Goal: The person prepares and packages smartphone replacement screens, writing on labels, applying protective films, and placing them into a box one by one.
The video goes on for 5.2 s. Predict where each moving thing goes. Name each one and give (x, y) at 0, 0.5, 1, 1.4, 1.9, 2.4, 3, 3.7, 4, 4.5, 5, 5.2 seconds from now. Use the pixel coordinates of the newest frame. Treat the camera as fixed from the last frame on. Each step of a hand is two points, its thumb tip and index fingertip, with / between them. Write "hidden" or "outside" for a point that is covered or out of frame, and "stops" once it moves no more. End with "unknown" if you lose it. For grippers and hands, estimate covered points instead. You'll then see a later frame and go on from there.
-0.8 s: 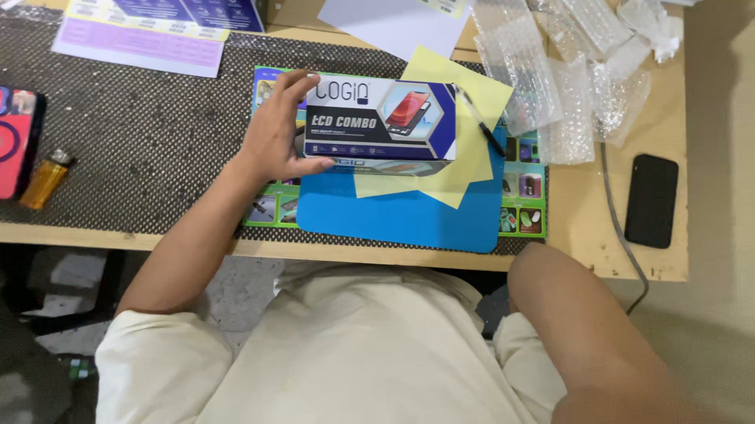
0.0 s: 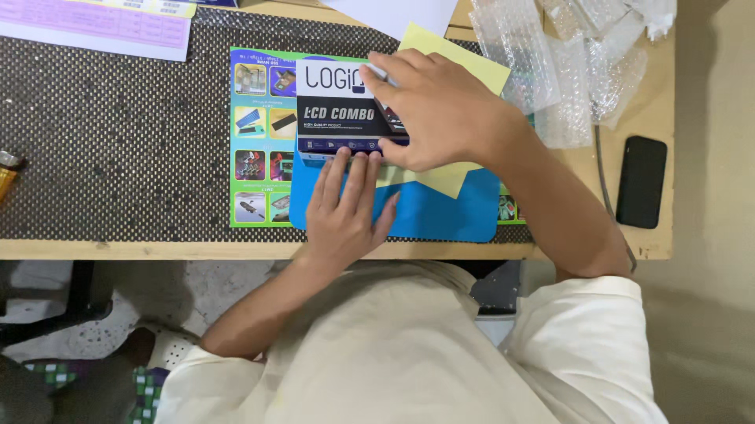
LOGIQ LCD Combo cardboard box: (368, 111) (370, 114) (383, 122) (397, 125) (391, 134) (400, 137) (498, 102) (328, 80) (371, 121) (277, 118) (158, 99) (135, 51)
stack of white screen packets: hidden hidden (381, 118) (381, 118) (380, 123) (381, 120) (437, 97) (505, 69) (566, 75) (547, 66) (496, 77) (487, 75)
left hand: (400, 200)/(376, 163) (394, 199)/(374, 169) (387, 194)/(374, 163) (335, 137)/(296, 111) (334, 143)/(300, 126) (293, 142)/(290, 126) (494, 196)/(459, 130) (301, 174)/(358, 135) (406, 228)/(399, 256) (342, 169)/(314, 175) (250, 146)/(228, 165) (223, 112)/(193, 120)
right hand: (380, 151)/(364, 78) (377, 156)/(397, 98) (420, 33)/outside (486, 114)/(462, 26) (453, 133)/(440, 81) (363, 171)/(387, 63) (542, 119)/(502, 77) (559, 107)/(514, 62) (618, 111)/(578, 50) (597, 106)/(560, 53) (544, 109)/(514, 66) (532, 106)/(502, 69)

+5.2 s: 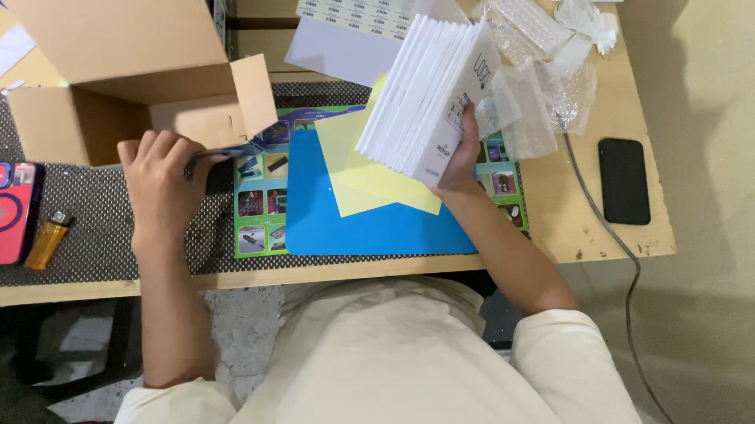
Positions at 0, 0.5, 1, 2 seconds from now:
LOGIQ LCD Combo cardboard box: (156, 115) (173, 103) stops
stack of white screen packets: (429, 97) (414, 119) (382, 118) (386, 117)
left hand: (224, 155)/(201, 163) (393, 188)/(368, 96) (376, 166)/(358, 124) (387, 179)/(373, 106)
right hand: (472, 116)/(445, 91) (435, 130)/(408, 114) (432, 112)/(421, 101) (381, 176)/(377, 134)

